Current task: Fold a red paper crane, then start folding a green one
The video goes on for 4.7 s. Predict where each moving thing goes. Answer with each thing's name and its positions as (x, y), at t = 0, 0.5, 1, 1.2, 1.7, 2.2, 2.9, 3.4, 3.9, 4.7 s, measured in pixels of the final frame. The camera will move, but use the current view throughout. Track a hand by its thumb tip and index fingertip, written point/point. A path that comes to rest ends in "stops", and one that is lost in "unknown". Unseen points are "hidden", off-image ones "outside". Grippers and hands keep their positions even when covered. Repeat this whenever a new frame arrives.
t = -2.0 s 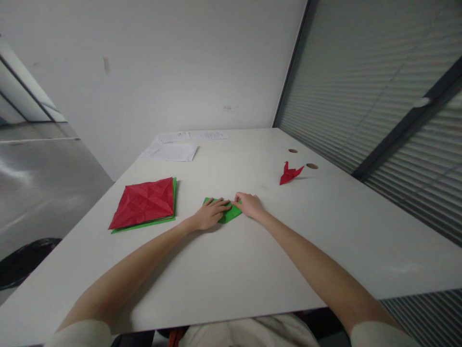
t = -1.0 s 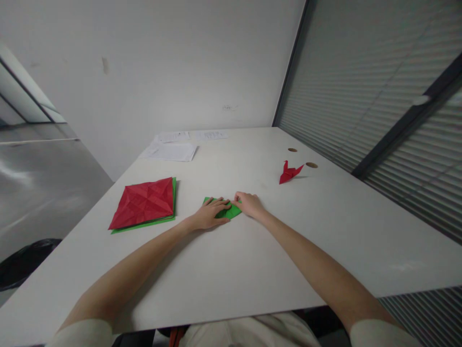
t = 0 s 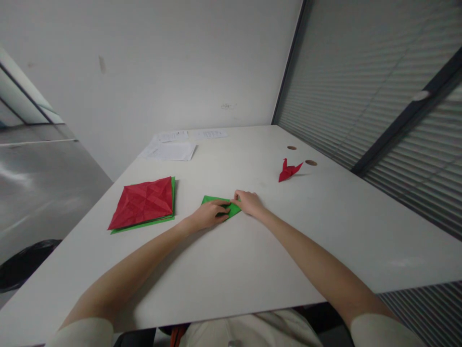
green origami paper: (224, 207) (223, 207) (223, 207) (223, 207) (223, 206) (224, 206) (224, 206) (215, 197) (237, 207) (240, 217)
left hand: (228, 217)/(231, 216) (228, 217)/(230, 216) (228, 216)/(230, 216) (228, 216)/(230, 215) (228, 216)/(230, 215) (228, 216)/(231, 214) (231, 224)/(229, 215) (218, 205)/(218, 208) (225, 191)/(224, 192) (227, 192)/(229, 198)
right hand: (230, 199)/(235, 201) (244, 192)/(249, 200) (251, 195)/(253, 197) (242, 191)/(239, 190) (244, 224)/(246, 206) (226, 235)/(226, 211) (250, 214)/(247, 203) (243, 206)/(236, 195) (232, 168)/(234, 167) (233, 172)/(224, 173)

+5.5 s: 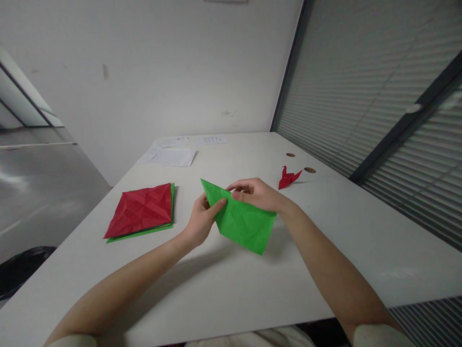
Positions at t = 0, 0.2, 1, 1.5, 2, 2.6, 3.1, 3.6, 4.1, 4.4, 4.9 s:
green origami paper: (242, 219) (241, 214) (241, 214) (244, 214) (249, 217) (249, 212) (235, 212) (242, 215) (240, 224) (231, 214) (233, 214)
left hand: (228, 200)/(225, 196) (225, 199)/(221, 192) (216, 189)/(222, 189) (212, 188)/(217, 182) (212, 191)/(220, 189) (213, 189)/(210, 178) (221, 193)/(224, 198) (232, 210)/(227, 196) (233, 243)/(232, 232) (228, 227)/(227, 228) (227, 236)/(232, 234)
right hand: (230, 196)/(226, 195) (236, 200)/(238, 204) (239, 201)/(240, 204) (241, 200)/(242, 204) (247, 202)/(246, 205) (246, 198)/(246, 202) (232, 197)/(233, 201) (229, 197)/(232, 198) (227, 212)/(231, 211) (241, 229)/(230, 214) (241, 209)/(242, 212)

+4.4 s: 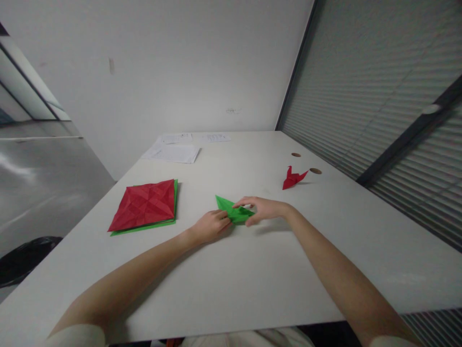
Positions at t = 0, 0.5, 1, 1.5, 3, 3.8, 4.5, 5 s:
left hand: (232, 225)/(230, 226) (230, 234)/(235, 233) (230, 231)/(236, 229) (233, 226)/(234, 227) (227, 227)/(232, 229) (230, 231)/(241, 219) (231, 221)/(241, 218) (231, 224)/(239, 221)
right hand: (245, 227)/(233, 212) (245, 208)/(246, 211) (246, 213)/(242, 208) (251, 215)/(252, 220) (245, 206)/(244, 207) stops

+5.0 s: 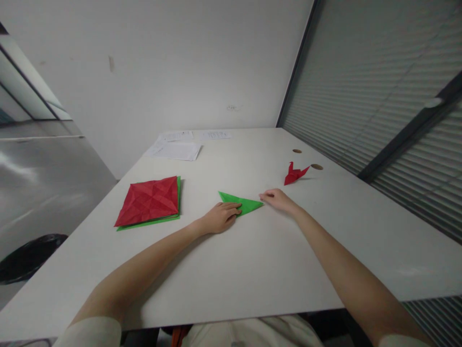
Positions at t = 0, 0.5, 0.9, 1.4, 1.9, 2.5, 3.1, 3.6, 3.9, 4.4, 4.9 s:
green origami paper: (240, 203) (240, 204) (240, 204) (240, 204) (239, 203) (238, 203) (238, 203) (237, 199) (234, 189) (240, 201) (238, 196)
left hand: (235, 217)/(242, 215) (235, 217)/(242, 214) (236, 217)/(243, 215) (236, 217)/(243, 214) (235, 217)/(242, 213) (235, 217)/(241, 213) (236, 218)/(240, 212) (236, 211)/(229, 196) (228, 191)/(225, 185) (236, 196)/(238, 202) (227, 192)/(230, 194)

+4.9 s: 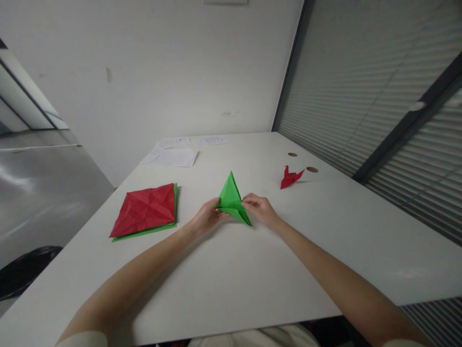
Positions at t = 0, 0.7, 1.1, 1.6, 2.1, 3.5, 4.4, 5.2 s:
green origami paper: (232, 202) (232, 202) (233, 206) (231, 205) (231, 209) (226, 215) (228, 212) (228, 217)
right hand: (242, 203)/(241, 207) (240, 205)/(240, 206) (239, 206)/(239, 208) (238, 208)/(238, 209) (228, 226)/(228, 215) (223, 242)/(223, 221) (225, 228)/(219, 208) (235, 220)/(229, 216)

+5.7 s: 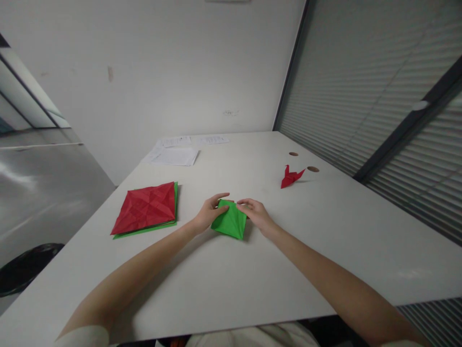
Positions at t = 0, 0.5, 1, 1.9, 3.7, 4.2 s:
green origami paper: (231, 220) (231, 220) (234, 213) (241, 208) (226, 210) (225, 210)
left hand: (231, 207)/(230, 195) (229, 203)/(231, 199) (230, 204)/(231, 208) (227, 208)/(226, 206) (220, 193)/(215, 198) (219, 193)/(215, 198)
right hand: (235, 205)/(237, 204) (236, 206)/(236, 206) (240, 201)/(239, 202) (246, 195)/(245, 197) outside/(324, 334) unknown

